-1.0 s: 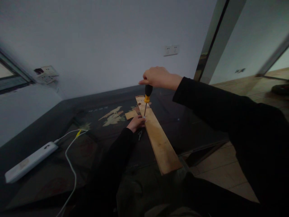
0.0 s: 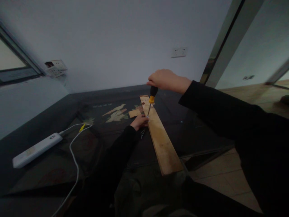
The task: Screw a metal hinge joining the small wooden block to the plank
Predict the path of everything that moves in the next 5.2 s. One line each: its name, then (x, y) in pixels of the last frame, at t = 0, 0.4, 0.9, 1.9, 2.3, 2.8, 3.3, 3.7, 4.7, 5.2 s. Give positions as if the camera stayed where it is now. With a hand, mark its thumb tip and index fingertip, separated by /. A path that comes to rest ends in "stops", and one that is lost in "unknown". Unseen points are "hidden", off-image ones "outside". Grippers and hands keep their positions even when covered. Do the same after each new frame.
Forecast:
right hand: (146, 85)/(150, 83) (151, 90)/(150, 86) (147, 86)/(152, 84) (148, 85)/(151, 82) (149, 89)/(151, 84) (147, 85)/(153, 82) (147, 84)/(153, 81) (148, 85)/(151, 83) (148, 89)/(151, 84) (145, 84)/(153, 83)

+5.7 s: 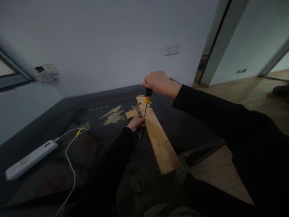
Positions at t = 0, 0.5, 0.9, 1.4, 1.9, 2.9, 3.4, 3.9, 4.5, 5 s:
right hand: (140, 89)/(144, 85) (144, 89)/(144, 85) (143, 89)/(146, 84) (140, 84)/(148, 82) (141, 84)/(147, 83) (144, 89)/(144, 88) (146, 92)/(145, 89) (143, 93)/(145, 89) (145, 91)/(145, 89) (141, 88)/(146, 86)

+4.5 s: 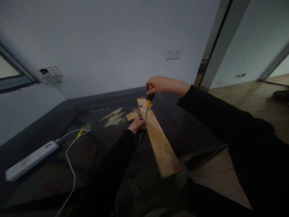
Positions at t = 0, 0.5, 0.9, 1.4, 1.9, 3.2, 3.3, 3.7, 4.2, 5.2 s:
black and yellow screwdriver: (149, 102) (148, 103) (148, 103) (148, 103) (149, 103) (149, 103) (149, 102) (149, 103) (149, 104) (155, 90)
right hand: (147, 94)/(147, 91) (142, 91)/(148, 89) (145, 94)/(145, 94) (147, 92)/(144, 89) (144, 90)/(148, 89) (142, 92)/(147, 89) (145, 95)/(145, 90) (144, 89)/(150, 88) (145, 89)/(151, 88) (155, 78)/(160, 80)

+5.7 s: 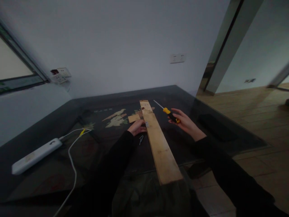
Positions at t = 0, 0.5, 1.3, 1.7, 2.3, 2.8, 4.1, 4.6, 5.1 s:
black and yellow screwdriver: (168, 112) (169, 117) (168, 119) (168, 118) (168, 119) (168, 119) (169, 119) (169, 118) (170, 108)
small metal screw: hidden hidden hidden hidden hidden (140, 137) (150, 124) stops
left hand: (147, 122)/(149, 122) (147, 123)/(148, 123) (142, 123)/(143, 119) (138, 138)/(138, 137) (139, 140)/(139, 139) (139, 138)/(139, 138) (149, 125)/(149, 123) stops
right hand: (173, 115)/(171, 110) (171, 122)/(168, 120) (169, 124)/(168, 122) (168, 124)/(167, 122) (168, 125)/(167, 122) (169, 126)/(167, 122) (170, 126)/(168, 121) (171, 124)/(169, 119) (175, 112)/(174, 109)

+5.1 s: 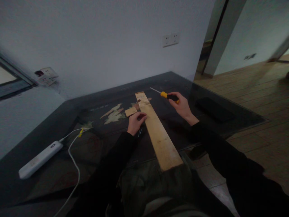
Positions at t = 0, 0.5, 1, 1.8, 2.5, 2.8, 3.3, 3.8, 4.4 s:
black and yellow screwdriver: (164, 95) (169, 93) (164, 101) (147, 96) (144, 97) stops
left hand: (146, 117)/(146, 116) (146, 117)/(146, 115) (146, 117)/(145, 114) (146, 117)/(144, 113) (146, 117)/(144, 114) (145, 118)/(144, 114) (142, 117)/(140, 114) (143, 117)/(140, 113) (145, 117)/(142, 113)
right hand: (170, 99)/(169, 96) (181, 87)/(177, 86) (172, 93)/(170, 91) (145, 89)/(141, 82) (138, 92)/(138, 86) (138, 89)/(138, 85) (138, 87)/(140, 84) (138, 87)/(139, 84) (135, 85)/(139, 81)

